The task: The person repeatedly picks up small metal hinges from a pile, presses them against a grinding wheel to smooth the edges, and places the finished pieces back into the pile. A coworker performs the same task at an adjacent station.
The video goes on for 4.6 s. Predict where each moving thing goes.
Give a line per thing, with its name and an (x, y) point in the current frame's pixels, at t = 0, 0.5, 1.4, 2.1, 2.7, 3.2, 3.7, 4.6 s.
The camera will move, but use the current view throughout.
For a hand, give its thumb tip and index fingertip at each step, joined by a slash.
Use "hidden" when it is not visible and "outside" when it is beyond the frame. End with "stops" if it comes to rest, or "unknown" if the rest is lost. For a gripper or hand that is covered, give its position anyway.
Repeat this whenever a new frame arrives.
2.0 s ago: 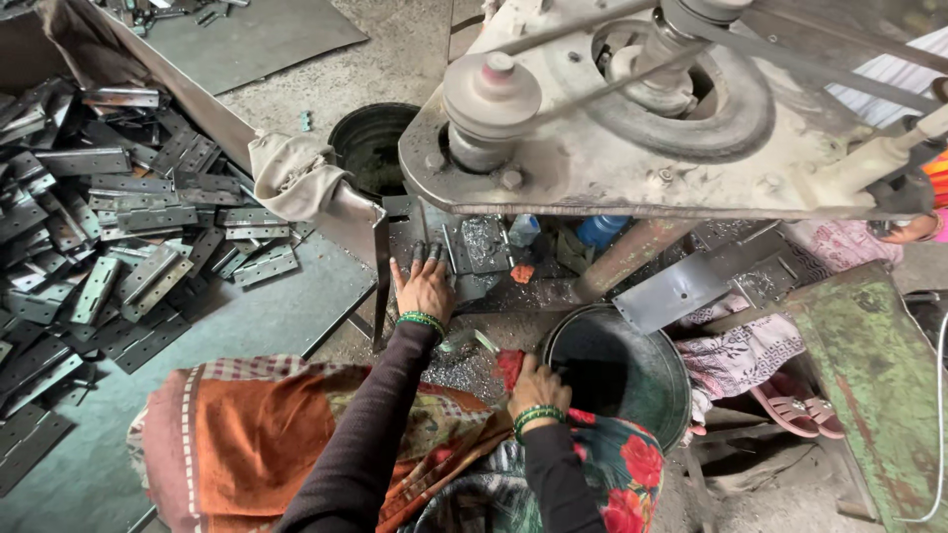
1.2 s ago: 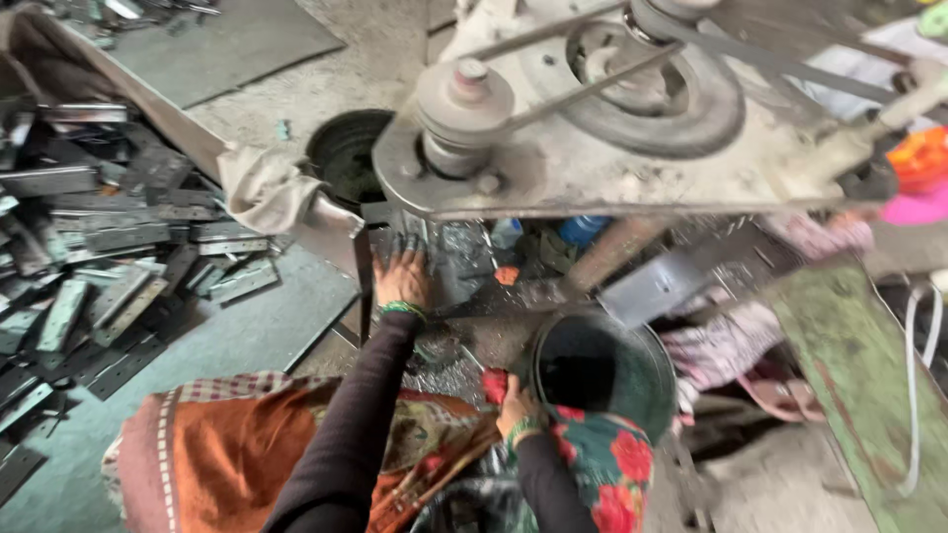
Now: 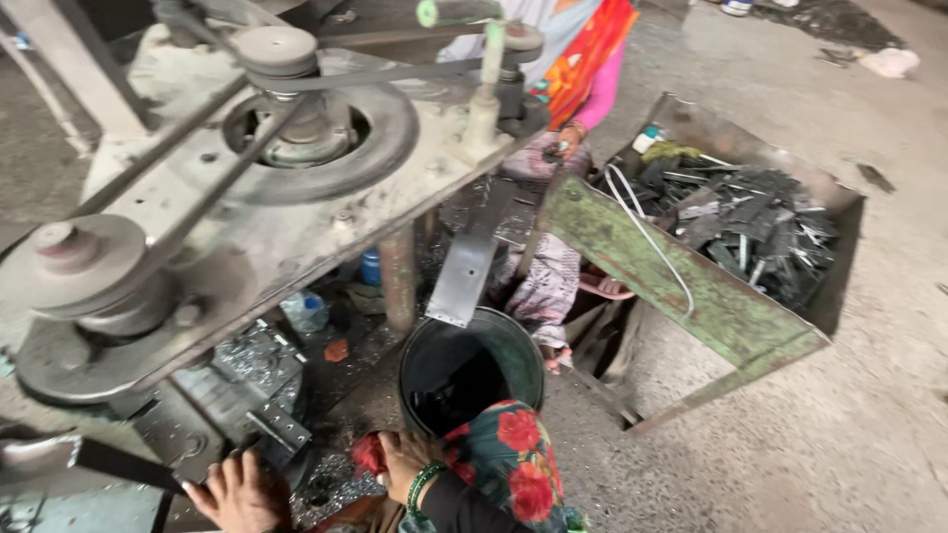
crank handle wrapped in red cloth: (367, 452) (382, 450) (371, 456) (383, 459) (388, 455) (390, 452) (392, 454) (377, 434)
small steel hinge: (270, 431) (225, 461) (268, 413) (240, 407) (247, 407) (241, 403) (239, 407) (228, 392)
left hand: (275, 472)/(248, 445) (230, 443)/(201, 411) (288, 432)/(253, 403) (275, 432)/(236, 406) (277, 427)/(248, 408) (270, 428)/(251, 411) (260, 432)/(245, 411) (252, 420)/(233, 396)
right hand: (382, 480)/(384, 436) (532, 323)/(480, 299) (373, 464)/(383, 435) (389, 472)/(399, 434) (396, 473)/(399, 432) (396, 469)/(396, 426) (411, 463)/(401, 429) (400, 454)/(399, 417)

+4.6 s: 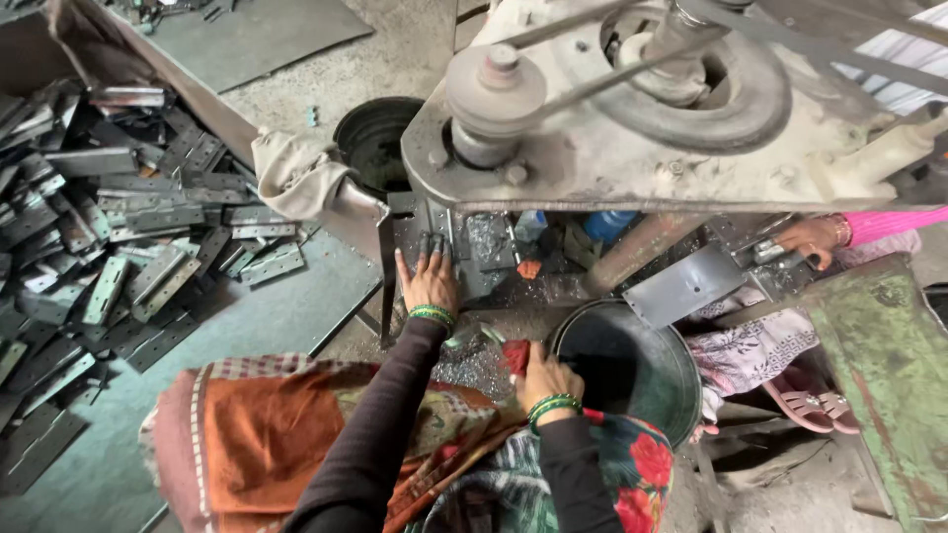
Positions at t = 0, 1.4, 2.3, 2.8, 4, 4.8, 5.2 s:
crank handle wrapped in red cloth: (515, 355) (514, 373) (523, 377) (522, 377) (512, 377) (519, 353) (517, 379)
small steel hinge: (443, 241) (434, 259) hidden hidden hidden hidden hidden
small steel hinge: (271, 266) (271, 266) (303, 277) (301, 287) (362, 291) (455, 265) (447, 261)
left hand: (444, 274)/(443, 246) (447, 287)/(445, 254) (304, 291)/(303, 287) (317, 304)/(291, 280) (336, 285)/(316, 292) (468, 298)/(449, 264) (453, 283)/(449, 262)
right hand: (520, 384)/(538, 357) (516, 393)/(531, 361) (525, 398)/(538, 368) (523, 398)/(537, 368) (512, 397)/(527, 367) (521, 374)/(543, 355) (522, 407)/(537, 378)

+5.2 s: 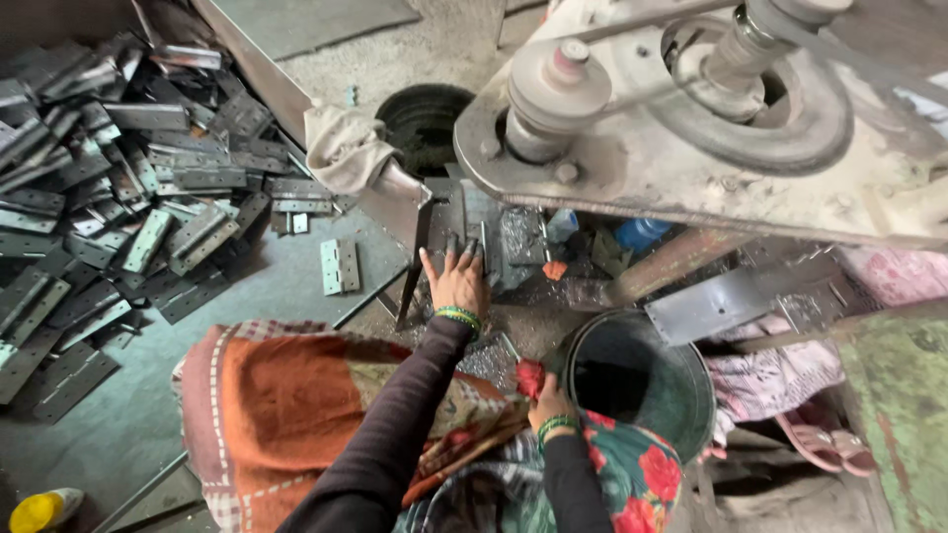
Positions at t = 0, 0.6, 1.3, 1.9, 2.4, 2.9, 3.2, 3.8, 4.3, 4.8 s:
crank handle wrapped in red cloth: (529, 378) (532, 362) (534, 354) (527, 363) (525, 369) (519, 369) (517, 369) (529, 353) (533, 358) (534, 363)
small steel hinge: (477, 252) (478, 240) (477, 227) (475, 222) (472, 222) (498, 285) (474, 230) (473, 244) stops
left hand: (479, 274)/(477, 253) (476, 265)/(476, 243) (474, 251)/(474, 228) (472, 236)/(476, 216) (487, 249)/(471, 218) (474, 284)/(486, 271) (488, 262)/(480, 244) (481, 266)/(472, 240) (476, 278)/(473, 258) (470, 274)/(476, 257)
right hand: (531, 405)/(549, 379) (533, 382)/(554, 362) (543, 379)/(558, 360) (540, 391)/(554, 368) (534, 394)/(549, 370) (522, 399)/(538, 368) (517, 397)/(539, 364) (529, 379)/(552, 359) stops

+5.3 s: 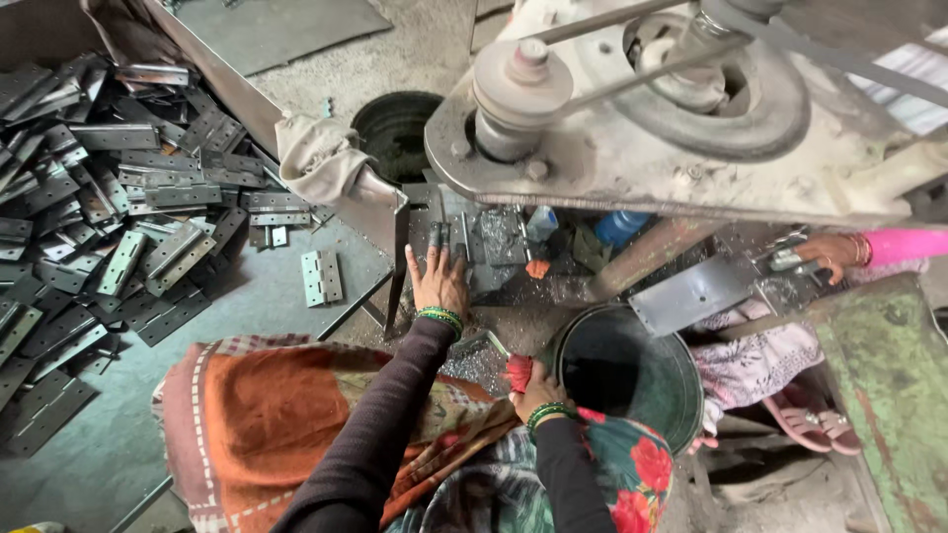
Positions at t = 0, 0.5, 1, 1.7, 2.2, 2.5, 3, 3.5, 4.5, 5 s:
small steel hinge: (459, 238) (456, 226) (456, 224) (427, 268) hidden hidden hidden hidden hidden hidden
small steel hinge: (321, 277) (321, 277) (321, 277) (321, 277) (319, 267) (308, 296) (305, 304) (381, 284) (466, 256) (463, 255)
left hand: (456, 282)/(458, 249) (460, 268)/(457, 240) (454, 248)/(456, 218) (435, 296)/(437, 267) (351, 274)/(311, 236) (320, 291)/(294, 278) (294, 302)/(294, 272) (360, 292)/(354, 267) (465, 275)/(454, 247) (469, 286)/(454, 253)
right hand: (515, 391)/(538, 359) (518, 405)/(534, 371) (518, 396)/(530, 366) (515, 394)/(530, 365) (521, 395)/(536, 369) (517, 400)/(532, 372) (510, 399)/(526, 372) (509, 404)/(524, 375) (517, 387)/(539, 365) (525, 385)/(545, 364)

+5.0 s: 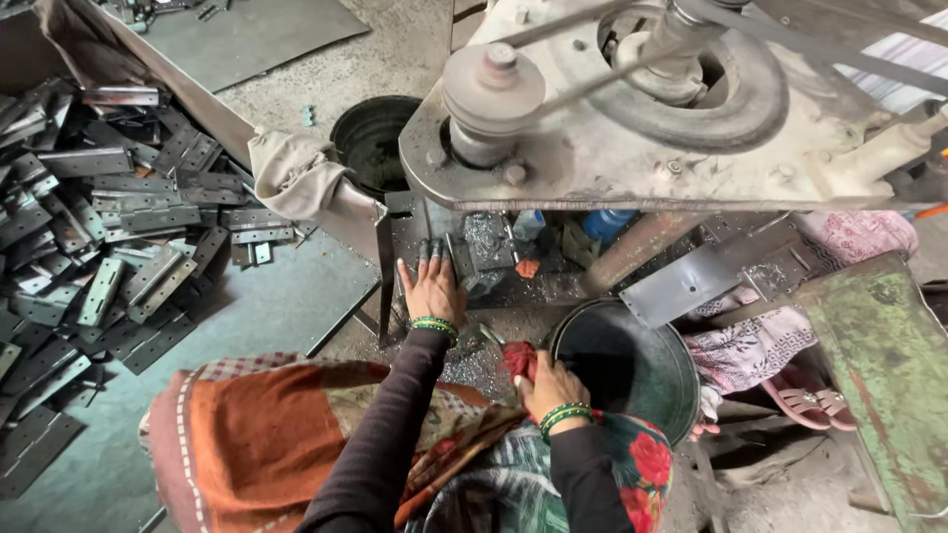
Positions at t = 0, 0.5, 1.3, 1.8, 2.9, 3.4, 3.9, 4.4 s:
small steel hinge: (452, 258) (448, 254) (448, 244) (442, 228) (441, 224) (470, 286) (447, 257) (447, 254)
left hand: (461, 288)/(443, 255) (459, 280)/(447, 249) (446, 271)/(446, 249) (441, 250)/(445, 226) (461, 264)/(444, 224) (457, 296)/(462, 285) (474, 292)/(467, 279) (458, 290)/(450, 260)

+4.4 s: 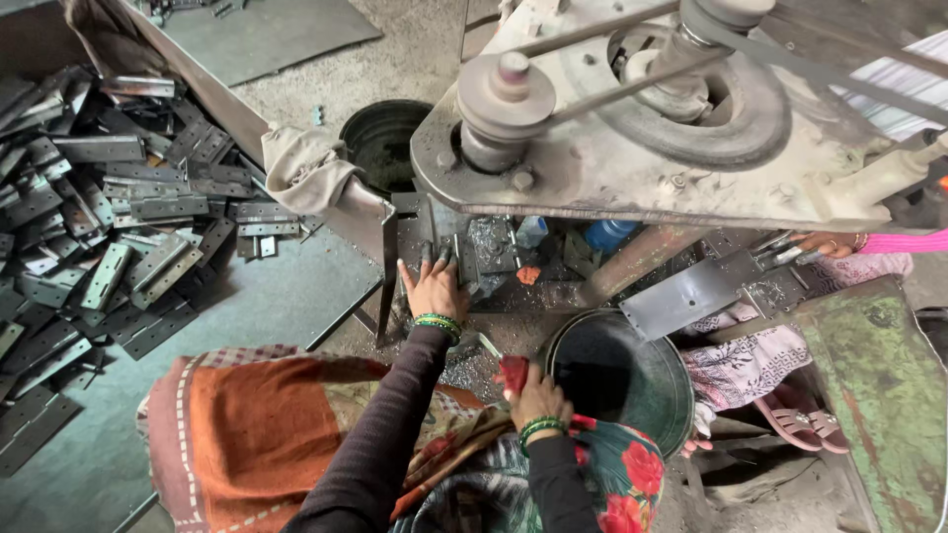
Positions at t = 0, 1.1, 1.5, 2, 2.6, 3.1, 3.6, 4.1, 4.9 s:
crank handle wrapped in red cloth: (512, 373) (512, 367) (512, 372) (510, 382) (509, 381) (511, 384) (530, 395) (530, 395) (514, 377)
small steel hinge: (450, 258) (448, 246) (447, 246) (446, 237) (440, 258) (421, 274) hidden hidden hidden
small steel hinge: (268, 228) (268, 228) (268, 228) (268, 228) (268, 228) (268, 228) (272, 219) (269, 230) (265, 258)
left hand: (460, 294)/(453, 264) (444, 277)/(448, 251) (448, 287)/(445, 251) (448, 279)/(444, 246) (435, 277)/(446, 252) (428, 301)/(433, 280) (305, 216)/(310, 208) (299, 218)/(301, 216) (275, 268)/(272, 262)
right hand: (511, 396)/(533, 373) (520, 391)/(536, 371) (516, 393)/(535, 371) (512, 402)/(532, 375) (508, 396)/(527, 364) (513, 404)/(527, 378) (530, 412)/(544, 380) (530, 414)/(544, 382) (515, 396)/(532, 368)

